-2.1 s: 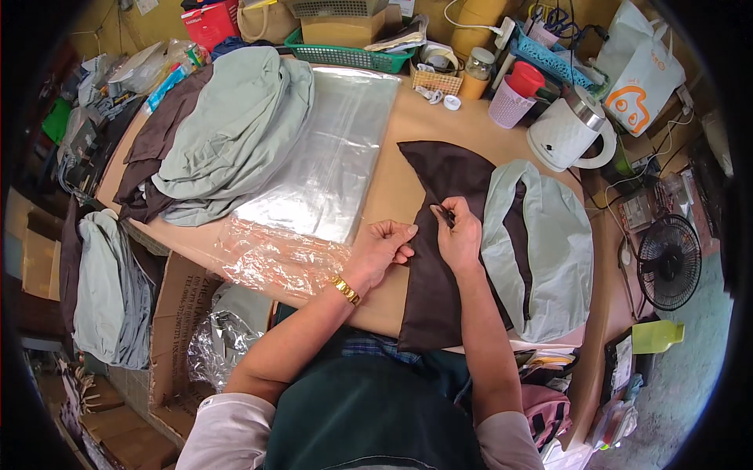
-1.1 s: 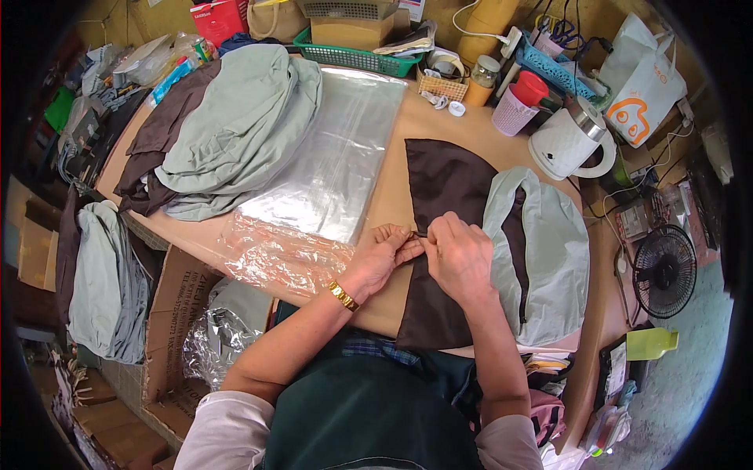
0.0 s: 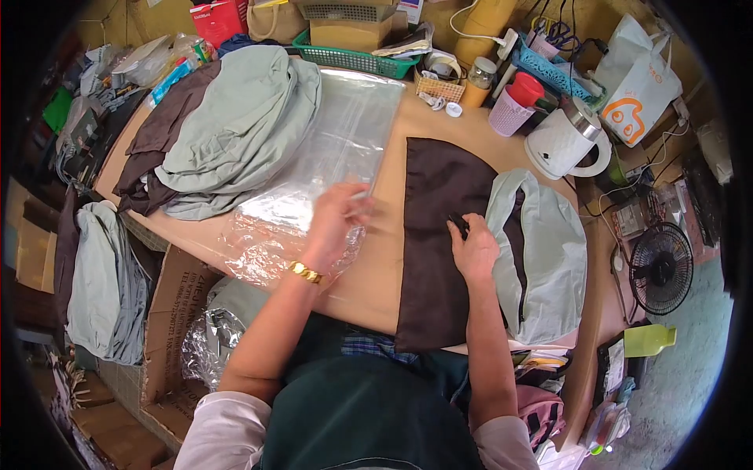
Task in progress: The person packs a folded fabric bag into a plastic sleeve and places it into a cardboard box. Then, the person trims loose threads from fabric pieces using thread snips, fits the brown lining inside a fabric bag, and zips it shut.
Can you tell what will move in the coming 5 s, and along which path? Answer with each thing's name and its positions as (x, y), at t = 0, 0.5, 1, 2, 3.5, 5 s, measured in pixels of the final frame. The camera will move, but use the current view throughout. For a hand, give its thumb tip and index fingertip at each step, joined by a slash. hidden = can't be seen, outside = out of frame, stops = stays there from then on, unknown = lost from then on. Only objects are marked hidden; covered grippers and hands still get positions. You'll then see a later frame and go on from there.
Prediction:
black thread snips: (460, 226) (434, 207) (442, 209) (455, 207) (429, 236) (459, 193)
left hand: (358, 188)/(364, 189) (415, 235)/(409, 243) (383, 203)/(383, 219) (420, 230)/(415, 239) (402, 229)/(410, 236) (400, 245)/(400, 251)
right hand: (452, 226)/(465, 220) (425, 201)/(438, 198) (433, 208)/(442, 206) (446, 202)/(454, 204) (425, 241)/(438, 231) (453, 192)/(468, 188)

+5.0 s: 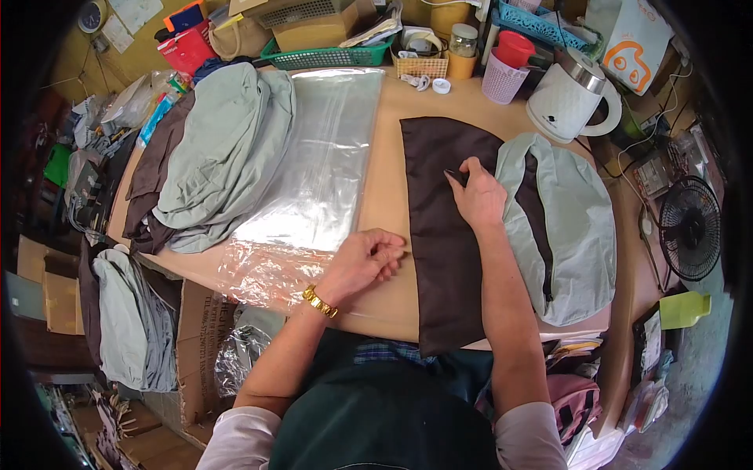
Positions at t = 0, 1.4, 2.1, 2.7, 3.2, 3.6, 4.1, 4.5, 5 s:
black thread snips: (458, 177) (436, 210) (463, 205) (464, 203) (416, 250) (435, 225) (460, 206) stops
left hand: (396, 248)/(398, 254) (391, 241)/(399, 249) (363, 226)/(365, 198) (392, 239)/(392, 247) (387, 243)/(388, 251) (396, 246)/(395, 259) (375, 259)/(359, 282) (408, 262)/(393, 280) (411, 257)/(403, 269)
right hand: (451, 177)/(467, 170) (434, 220)/(446, 207) (453, 205)/(467, 193) (455, 206)/(468, 193) (418, 254)/(426, 244) (427, 235)/(440, 215) (451, 206)/(466, 194) stops

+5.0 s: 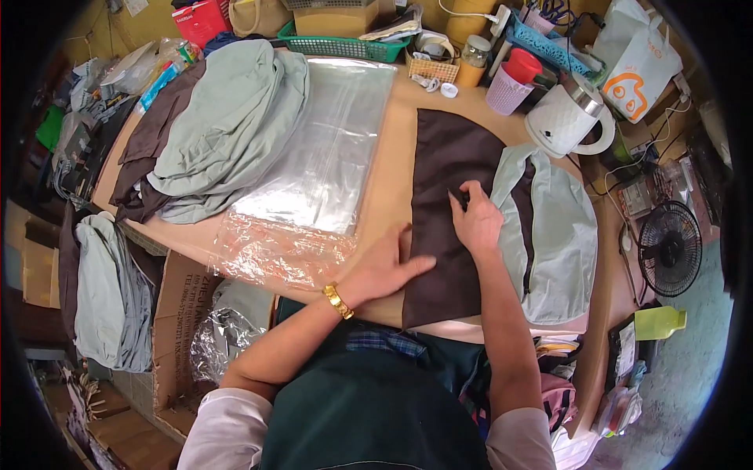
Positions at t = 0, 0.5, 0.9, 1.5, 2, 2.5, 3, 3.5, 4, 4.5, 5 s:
black thread snips: (461, 199) (439, 243) (431, 255) (453, 254) (445, 262) (423, 270) (454, 227) (456, 228) (445, 254) (413, 266) (464, 224)
left hand: (415, 243)/(404, 255) (400, 266)/(394, 279) (394, 264)/(389, 260) (415, 263)/(416, 263) (395, 251)/(408, 258) (397, 250)/(406, 263) (376, 264)/(373, 267) (396, 276)/(387, 278) (389, 253)/(401, 265) (393, 253)/(407, 264) (366, 271)/(366, 286)
right hand: (454, 198)/(467, 190) (434, 241)/(439, 235) (430, 253)/(439, 247) (442, 245)/(453, 249) (438, 263)/(453, 252) (429, 279)/(439, 274) (440, 229)/(460, 220) (443, 228)/(462, 223) (442, 256)/(451, 242) (421, 276)/(429, 266) (446, 227)/(468, 215)

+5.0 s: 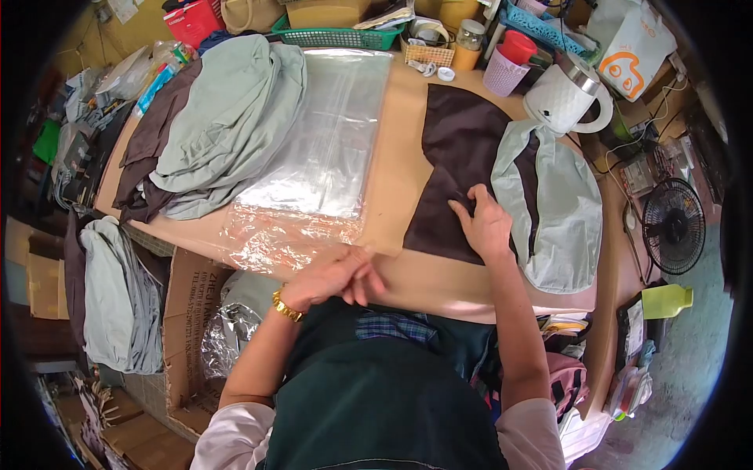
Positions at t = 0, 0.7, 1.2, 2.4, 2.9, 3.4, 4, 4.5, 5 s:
pale green fabric bag with brown lining: (506, 192) (505, 186) (508, 183) (506, 185) (502, 187) (516, 184) (515, 184) (520, 199) (478, 229)
black thread snips: (468, 203) (426, 214) (453, 211) (422, 235) (470, 244) (505, 221) (511, 222) (532, 245) (470, 292)
left hand: (374, 252)/(375, 267) (415, 251)/(398, 260) (431, 240)/(428, 227) (404, 223)/(408, 240) (384, 269)/(385, 272) (435, 353)/(441, 351) outside (436, 266)/(439, 224) (392, 300)/(392, 294)
right hand: (451, 206)/(472, 193) (422, 218)/(425, 203) (441, 207)/(451, 206) (429, 246)/(432, 234) (460, 252)/(469, 241) (492, 217)/(487, 226) (497, 218)/(494, 226) (522, 235)/(517, 232) (454, 302)/(457, 281)

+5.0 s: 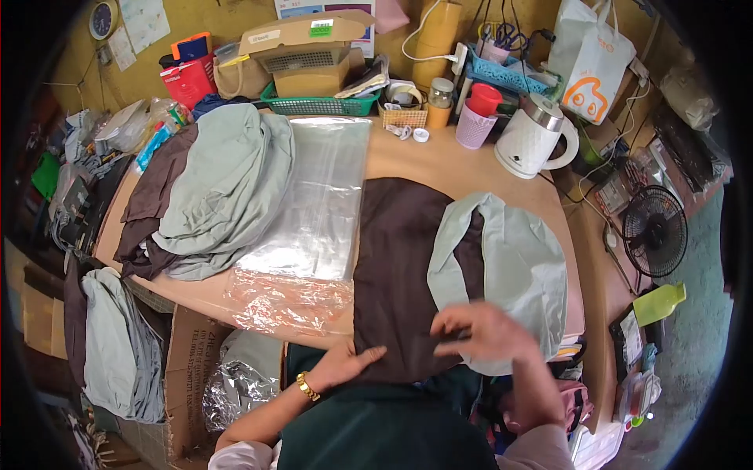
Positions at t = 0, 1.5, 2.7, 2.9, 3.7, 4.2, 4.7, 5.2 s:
pale green fabric bag with brown lining: (456, 280) (396, 219) (402, 250) (405, 246) (410, 227) (473, 189) (442, 213) (426, 261)
black thread snips: (451, 336) (462, 170) stops
left hand: (384, 350)/(385, 345) (326, 342)/(325, 327) (401, 268)/(398, 258) (403, 270)/(399, 264) (452, 303)/(462, 294) (389, 242)/(389, 210) (399, 265)/(404, 241) (387, 287)/(388, 268)
right hand: (438, 346)/(439, 328) (521, 258)/(513, 250) (452, 355)/(460, 339) (454, 356)/(455, 336) (422, 261)/(434, 241) (450, 226)/(467, 200) (466, 239)/(473, 230) (479, 281)/(494, 271)

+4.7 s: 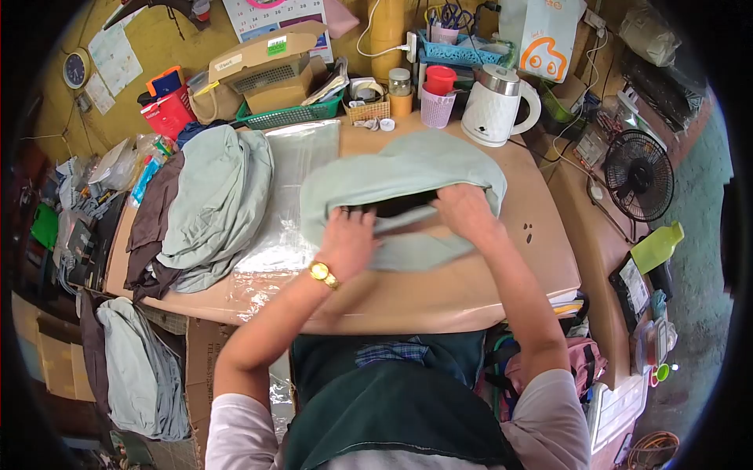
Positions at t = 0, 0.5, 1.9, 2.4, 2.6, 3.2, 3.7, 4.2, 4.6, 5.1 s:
pale green fabric bag with brown lining: (406, 188) (382, 226) (396, 228) (403, 217) (400, 225) (401, 229) (409, 231) (399, 238) (411, 229) (425, 224)
left hand: (375, 242)/(375, 220) (344, 249)/(342, 233) (350, 295)/(340, 270) (377, 252)/(366, 230) (402, 272)/(408, 253) (412, 253)/(410, 240) (409, 282)/(411, 269) (361, 301)/(354, 295) (368, 296)/(362, 290) (367, 302)/(365, 273)
right hand: (432, 208)/(439, 199) (444, 241)/(457, 229) (461, 283)/(464, 258) (397, 294)/(397, 272) (411, 290)/(414, 264) (411, 302)/(417, 269) (428, 298)/(433, 270) (452, 268)/(451, 257) (404, 289)/(405, 286) (388, 297)/(390, 288)

